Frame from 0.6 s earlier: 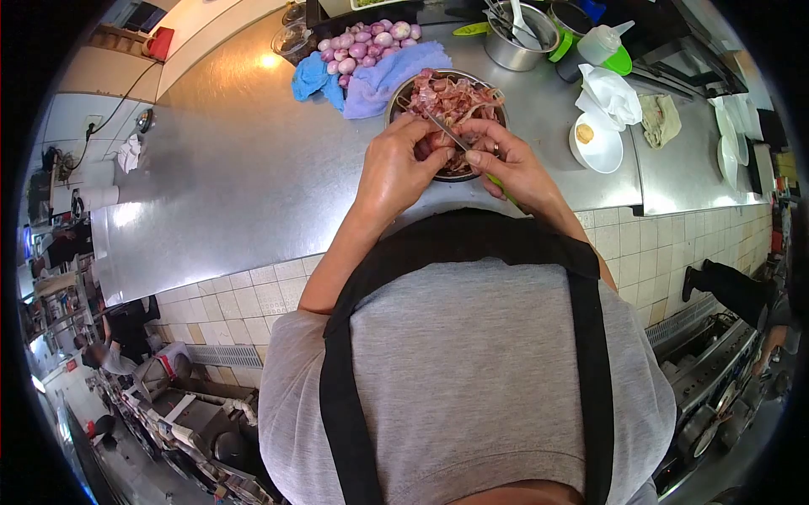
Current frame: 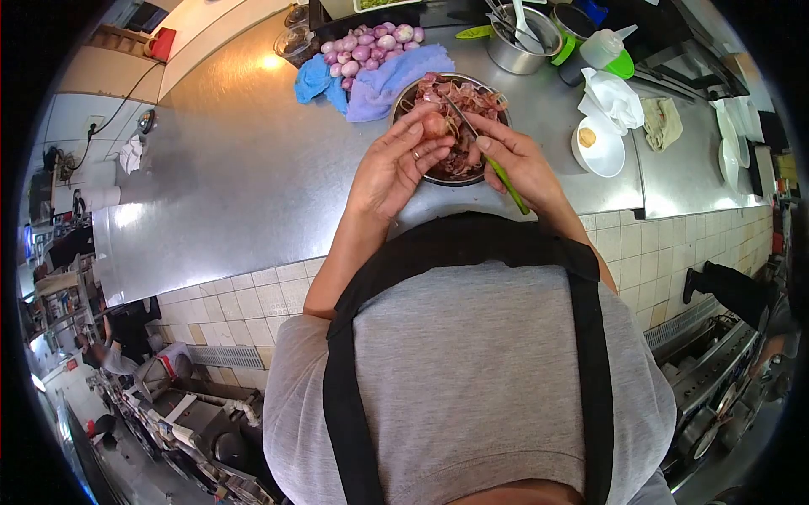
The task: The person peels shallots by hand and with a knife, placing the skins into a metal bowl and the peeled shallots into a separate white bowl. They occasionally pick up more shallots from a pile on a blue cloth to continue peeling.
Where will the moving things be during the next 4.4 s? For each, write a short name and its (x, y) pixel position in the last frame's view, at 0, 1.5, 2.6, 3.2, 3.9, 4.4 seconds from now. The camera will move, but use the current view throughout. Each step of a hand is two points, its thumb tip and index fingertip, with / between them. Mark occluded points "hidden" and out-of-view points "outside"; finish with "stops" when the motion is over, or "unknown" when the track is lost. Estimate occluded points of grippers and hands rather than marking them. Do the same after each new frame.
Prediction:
green-handled paring knife: (485, 153) (487, 156) (485, 153) (460, 147) (471, 157) (476, 155)
small reddish shallot: (434, 125) (456, 133) (440, 129) (437, 140) (438, 126) (428, 117)
left hand: (422, 127)/(434, 111) (439, 131)/(447, 116) (442, 138)/(440, 111) (446, 147)/(438, 122) (432, 128)/(429, 109) (413, 121)/(426, 106)
right hand: (479, 142)/(464, 116) (488, 144)/(472, 130) (480, 147)/(464, 122) (463, 161)/(455, 124) (474, 154)/(457, 125) (478, 156)/(460, 128)

